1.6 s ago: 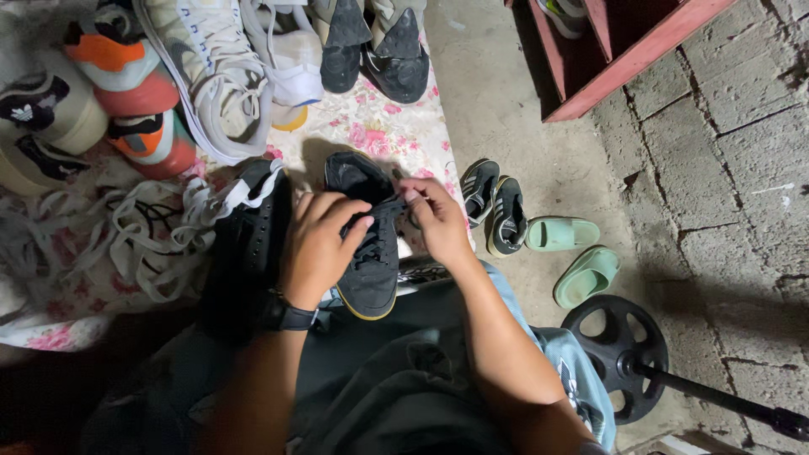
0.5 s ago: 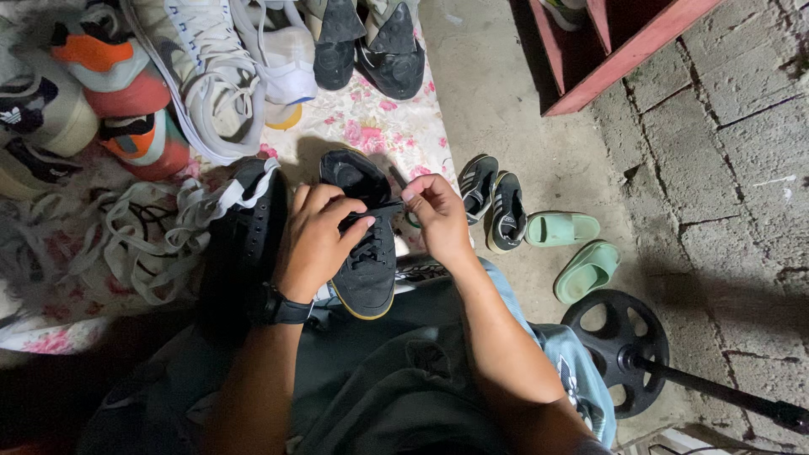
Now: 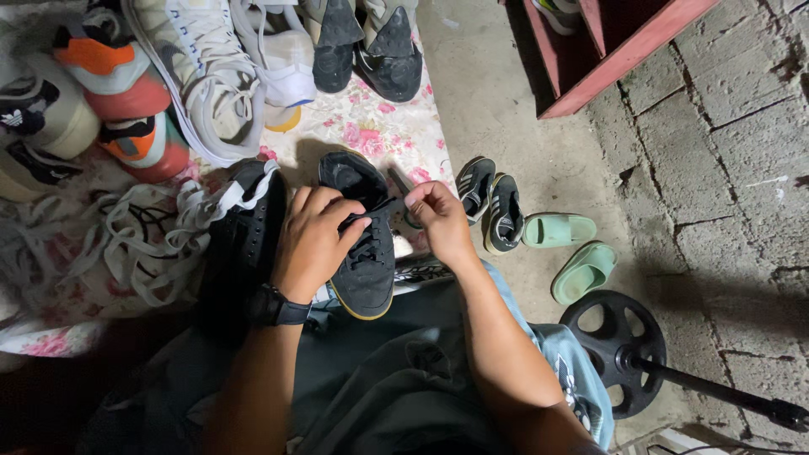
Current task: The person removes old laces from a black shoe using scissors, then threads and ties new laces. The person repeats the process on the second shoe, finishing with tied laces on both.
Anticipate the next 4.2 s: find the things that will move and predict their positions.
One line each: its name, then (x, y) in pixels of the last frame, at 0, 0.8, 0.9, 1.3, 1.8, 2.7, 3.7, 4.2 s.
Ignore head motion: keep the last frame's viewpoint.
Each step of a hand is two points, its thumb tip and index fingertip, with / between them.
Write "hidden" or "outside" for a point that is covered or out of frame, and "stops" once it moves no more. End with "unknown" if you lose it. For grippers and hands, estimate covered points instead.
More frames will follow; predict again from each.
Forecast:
black sneaker with gum sole: (359, 236) (360, 234) (359, 234) (358, 235) (357, 235) (360, 233) (366, 221) (384, 218)
left hand: (368, 222)/(360, 209) (348, 223)/(341, 211) (344, 215)/(338, 206) (349, 218)/(346, 209) (339, 214)/(334, 217) (335, 196)/(337, 186) (368, 183)/(357, 183) (360, 204)/(354, 205)
right hand: (410, 200)/(411, 199) (391, 201)/(391, 200) (390, 203)/(390, 201) (388, 208)/(388, 206) (387, 209)/(393, 212) (418, 195)/(415, 194) (393, 263)/(394, 218) (452, 197)/(448, 190)

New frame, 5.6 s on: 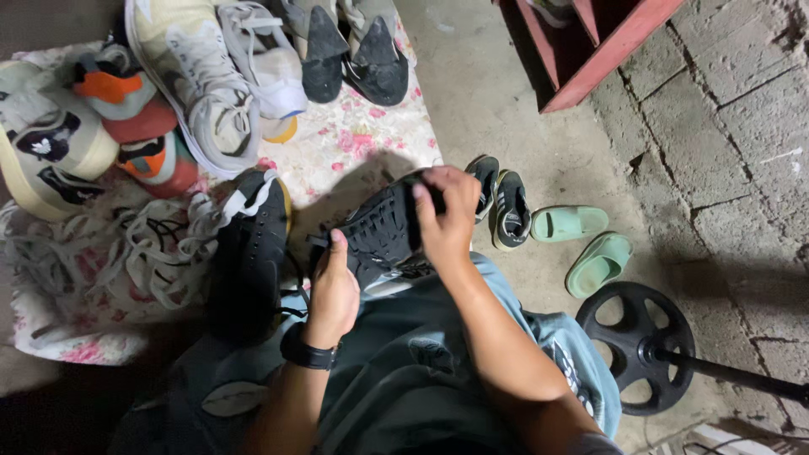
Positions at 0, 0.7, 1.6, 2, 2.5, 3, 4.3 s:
black sneaker with gum sole: (379, 230) (366, 201) (365, 210) (369, 211) (371, 215) (371, 215) (378, 228)
left hand: (330, 236)/(355, 249) (325, 256)/(370, 240) (325, 252)/(354, 228) (341, 243)/(345, 243) (347, 240)/(355, 229) (349, 237)/(356, 225) (354, 247)/(363, 232)
right hand: (419, 190)/(429, 180) (351, 242)/(364, 243) (361, 233)/(365, 239) (367, 255)/(372, 246) (360, 261)/(367, 257) (362, 264)/(371, 259) (425, 197)/(444, 169)

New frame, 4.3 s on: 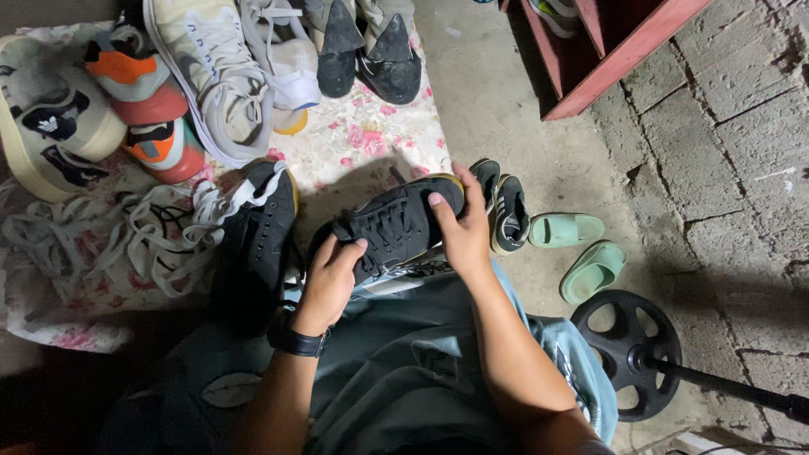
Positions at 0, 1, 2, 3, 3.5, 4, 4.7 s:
black sneaker with gum sole: (386, 227) (392, 177) (411, 160) (395, 156) (393, 167) (392, 155) (409, 168)
green-handled scissors: hidden hidden (356, 207) (335, 214) stops
white shoelace: (222, 206) (222, 206) (222, 206) (222, 206) (222, 206) (222, 206) (194, 212)
left hand: (361, 246)/(369, 231) (336, 133)/(340, 109) (379, 234)/(369, 226) (406, 200)/(388, 192) (380, 205)/(378, 194) (251, 253)/(240, 239) (252, 205)/(235, 180)
right hand: (435, 198)/(455, 171) (474, 188)/(464, 181) (471, 204)/(465, 187) (435, 216)/(443, 195) (438, 196)/(447, 187) (407, 229)/(406, 210) (280, 312)/(290, 280)

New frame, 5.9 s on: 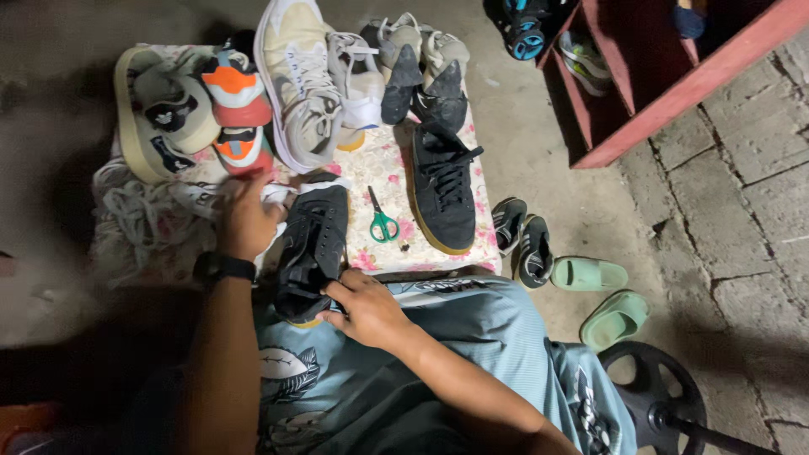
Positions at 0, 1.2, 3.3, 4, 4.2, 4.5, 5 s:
black sneaker with gum sole: (312, 253) (313, 245) (343, 246) (349, 243) (347, 243) (355, 246) (382, 250)
green-handled scissors: (380, 219) (380, 219) (380, 219) (381, 207) (380, 208) (385, 217) (426, 236)
white shoelace: (234, 200) (214, 204) stops
black shoelace: hidden (331, 282) (398, 145) (388, 145) stops
left hand: (276, 207)/(270, 179) (294, 239)/(274, 215) (345, 240)/(319, 211) (343, 238)/(312, 218) (329, 236)/(309, 218) (333, 248)/(312, 226) (357, 251)/(340, 230)
right hand: (321, 318)/(327, 293) (335, 310)/(326, 264) (435, 17)/(419, 21) (377, 224)/(383, 205) (377, 231)/(387, 205) (389, 231)/(393, 204) (422, 253)/(426, 236)

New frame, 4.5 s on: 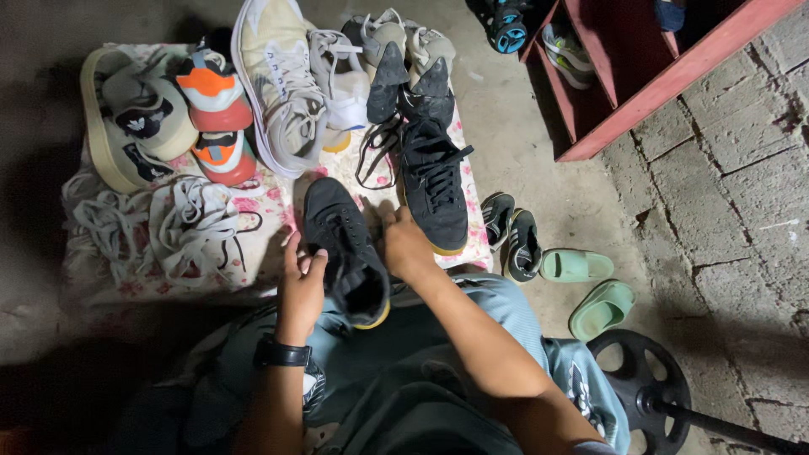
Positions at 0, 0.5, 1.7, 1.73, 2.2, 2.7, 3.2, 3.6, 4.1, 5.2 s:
black sneaker with gum sole: (346, 250) (375, 256) (372, 250) (373, 250) (376, 255) (372, 249) (372, 247) (372, 246) (378, 250) (378, 250)
green-handled scissors: (375, 220) (419, 238) (405, 254) (406, 254) (407, 270) (398, 255) (380, 226) (375, 225) (439, 240) (446, 249)
left hand: (324, 254)/(301, 233) (349, 256)/(331, 236) (365, 222)/(360, 222) (364, 221)/(359, 223) (370, 223)/(362, 226) (361, 216)/(355, 218) (358, 211)/(353, 214) (359, 211)/(353, 215) (322, 212)/(317, 225) (396, 208)/(395, 199)
right hand: (380, 234)/(383, 206) (416, 255)/(418, 238) (429, 268)/(415, 254) (428, 266)/(413, 253) (427, 273)/(403, 263) (411, 278)/(405, 247) (403, 242)/(389, 219) (396, 246)/(381, 223) (434, 261)/(442, 231) (439, 266)/(447, 239)

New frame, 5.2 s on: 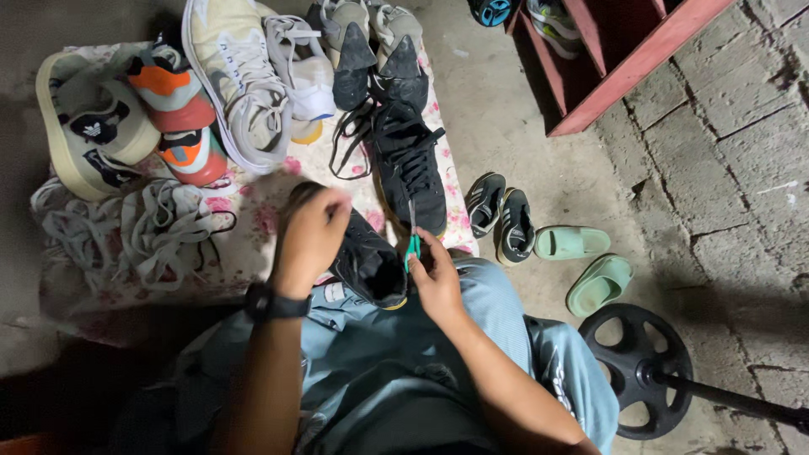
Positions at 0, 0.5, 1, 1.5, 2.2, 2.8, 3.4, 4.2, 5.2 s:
black sneaker with gum sole: (355, 249) (345, 247) (351, 244) (353, 243) (351, 242) (341, 238) (345, 242) (346, 246) (327, 231)
green-handled scissors: (413, 241) (406, 243) (391, 255) (392, 255) (392, 255) (378, 240) (388, 236) (385, 233) (317, 228)
left hand: (351, 203)/(351, 194) (342, 240)/(336, 234) (342, 236)/(339, 231) (335, 231)/(337, 231) (326, 227)/(323, 217) (337, 264)/(308, 232) (324, 264)/(309, 240) (312, 226)/(311, 224) (283, 211)/(281, 213)
right hand: (409, 259)/(416, 231) (405, 266)/(413, 234) (399, 275)/(396, 240) (398, 275)/(398, 240) (398, 276)/(398, 242) (377, 259)/(387, 230) (385, 248)/(388, 226) (382, 249)/(386, 225) (334, 250)/(325, 223)

